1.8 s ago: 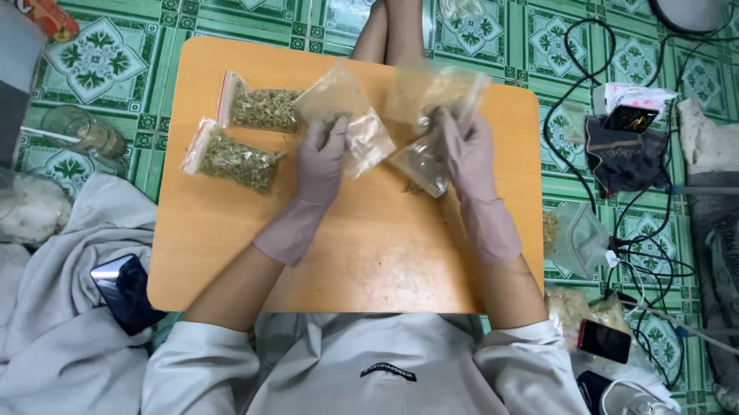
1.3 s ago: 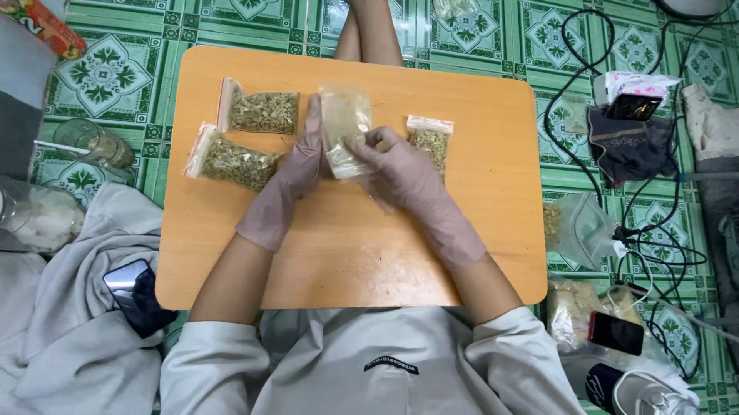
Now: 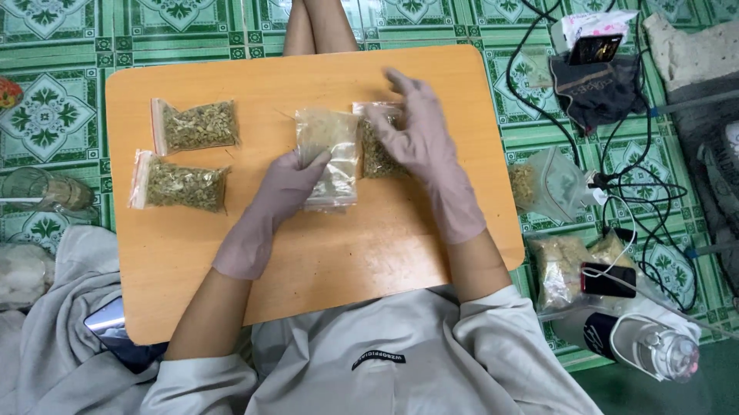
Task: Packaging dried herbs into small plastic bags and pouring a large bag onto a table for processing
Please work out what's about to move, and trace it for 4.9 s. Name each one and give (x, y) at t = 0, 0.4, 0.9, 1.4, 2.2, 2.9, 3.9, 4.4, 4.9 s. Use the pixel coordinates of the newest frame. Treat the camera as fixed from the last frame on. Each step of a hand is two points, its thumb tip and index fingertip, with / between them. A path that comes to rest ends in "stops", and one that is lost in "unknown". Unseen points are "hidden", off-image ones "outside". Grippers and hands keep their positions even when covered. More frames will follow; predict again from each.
stack of empty small zip bags: (327, 158) (327, 168) (337, 169) (340, 149) (340, 159) (313, 172) (321, 187) (321, 187) (319, 179)
small zip bag of dried herbs: (380, 141) (377, 133) (157, 72) (188, 138) (203, 142) stops
large clear zip bag of dried herbs: (550, 186) (550, 186) (550, 186) (550, 186) (550, 186) (568, 156) (436, 141) (450, 134) (486, 138)
left hand: (325, 159)/(330, 163) (325, 165)/(300, 140) (337, 158)/(308, 120) (344, 156)/(327, 126) (378, 203)/(383, 155) (353, 213)/(351, 192) (404, 153)/(398, 69) (440, 100)/(449, 89) (360, 174)/(342, 124)
right hand: (366, 113)/(384, 71) (366, 136)/(391, 84) (171, 106)/(139, 37) (200, 169)/(185, 100) (564, 209)/(616, 182) (604, 164)/(601, 157) (421, 143)/(411, 125) (456, 163)/(486, 114) (508, 152)/(538, 126)

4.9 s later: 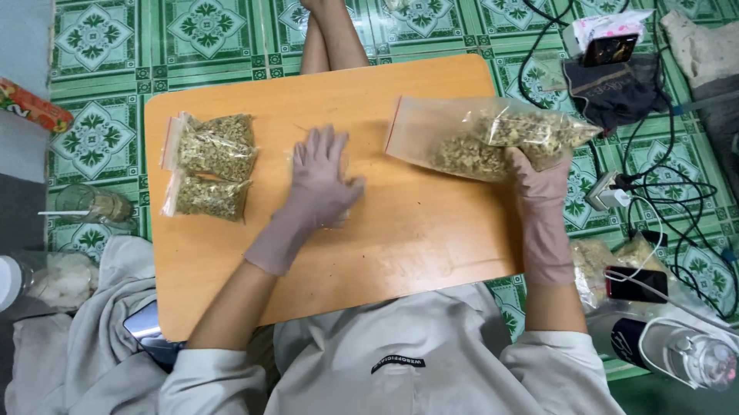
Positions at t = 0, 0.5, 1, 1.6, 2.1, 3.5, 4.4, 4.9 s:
stack of empty small zip bags: (320, 184) (281, 213) (272, 214) (282, 217) stops
large clear zip bag of dried herbs: (485, 139) (449, 130) (430, 123) (397, 121) (370, 130) (387, 124) (396, 120) (390, 124)
left hand: (362, 179)/(344, 132) (309, 208)/(312, 171) (306, 211)/(307, 171) (336, 162)/(337, 125) (325, 112)/(316, 74) (300, 100)/(301, 67) (327, 116)/(317, 59) (314, 113)/(323, 69)
right hand: (509, 153)/(538, 126) (479, 137)/(506, 86) (462, 131)/(474, 61) (418, 128)/(398, 55) (375, 130)/(359, 66) (535, 40)/(545, 4) (467, 82)/(485, 23) (450, 100)/(441, 84)

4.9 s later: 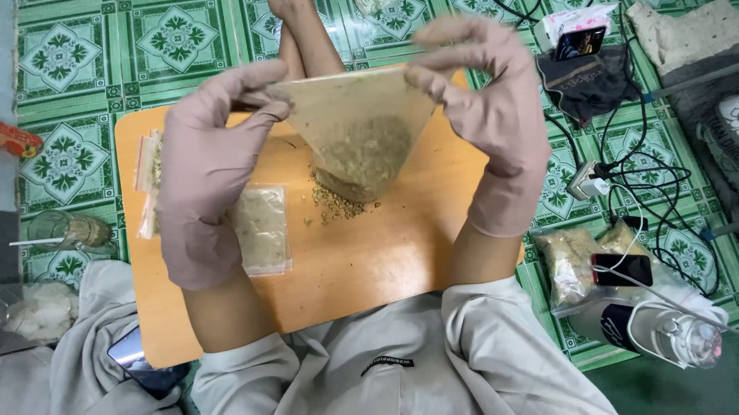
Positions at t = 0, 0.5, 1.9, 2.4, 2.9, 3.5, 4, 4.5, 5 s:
large clear zip bag of dried herbs: (359, 130) (358, 133) (347, 131) (338, 130) (339, 128) (341, 121) stops
left hand: (285, 123)/(291, 80) (288, 124)/(286, 73) (273, 131)/(269, 123) (262, 128)/(259, 122) (259, 137)/(256, 130) (279, 152)/(275, 151) (270, 159)/(269, 155) (280, 157)/(279, 156) (282, 158)/(278, 158)
right hand: (416, 104)/(407, 89) (443, 89)/(436, 46) (410, 120)/(411, 111) (400, 118)/(398, 106) (401, 122)/(401, 113) (407, 117)/(407, 114) (409, 117)/(407, 115) stops

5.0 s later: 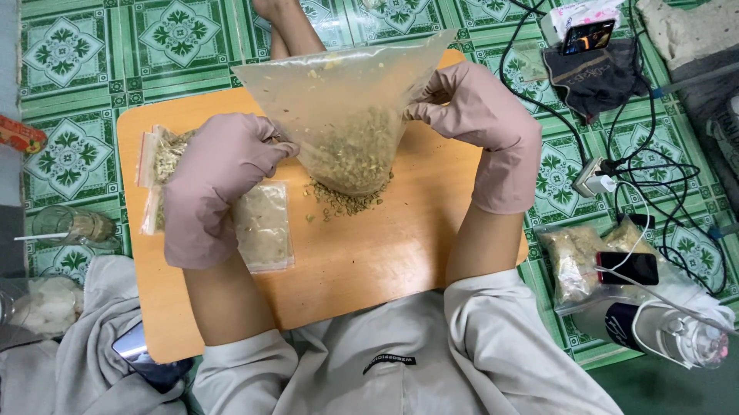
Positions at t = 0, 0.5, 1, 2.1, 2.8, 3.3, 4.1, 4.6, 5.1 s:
left hand: (285, 153)/(281, 152) (281, 153)/(282, 144) (283, 147)/(284, 141) (323, 148)/(300, 102) (356, 109)/(328, 40) (358, 109)/(348, 65) (282, 117)/(278, 98) (265, 120)/(268, 94) (267, 118)/(270, 96)
right hand: (417, 114)/(413, 109) (417, 121)/(417, 115) (412, 116)/(413, 112) (406, 135)/(402, 92) (379, 128)/(388, 14) (363, 118)/(363, 34) (433, 95)/(429, 66) (447, 105)/(470, 9) (438, 108)/outside

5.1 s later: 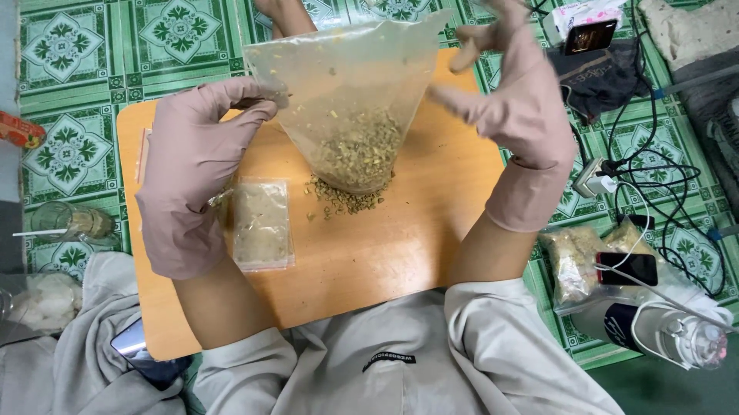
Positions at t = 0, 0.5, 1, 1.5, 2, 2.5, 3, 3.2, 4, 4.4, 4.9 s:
left hand: (269, 113)/(272, 92) (269, 108)/(271, 93) (274, 119)/(266, 104) (291, 139)/(284, 138) (287, 137)/(280, 133) (290, 149)/(286, 146) (288, 149)/(287, 140) (284, 143)/(284, 138) (288, 147)/(281, 144) (289, 146)/(282, 141) (289, 143)/(275, 142)
right hand: (441, 104)/outside (420, 85)/(444, 25) (435, 94)/(443, 67) (426, 109)/(420, 105) (427, 105)/(428, 100) (425, 120)/(427, 112) (425, 115)/(422, 110) (425, 116)/(426, 109) (425, 120)/(419, 113) stops

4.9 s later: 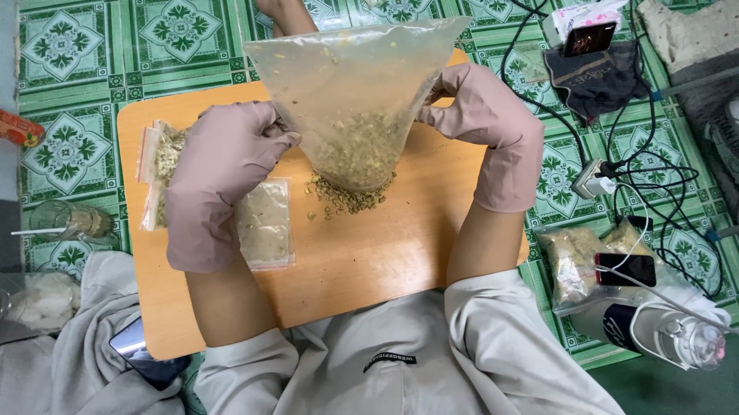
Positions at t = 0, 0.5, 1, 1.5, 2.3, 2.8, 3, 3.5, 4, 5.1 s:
large clear zip bag of dried herbs: (353, 103) (354, 101) (353, 100) (351, 98) (345, 94) (351, 92) (354, 89) stops
left hand: (289, 141)/(276, 139) (287, 139)/(281, 134) (287, 138)/(281, 130) (283, 139)/(280, 130) (271, 144)/(271, 134) (291, 149)/(285, 139) (293, 145)/(291, 137) stops

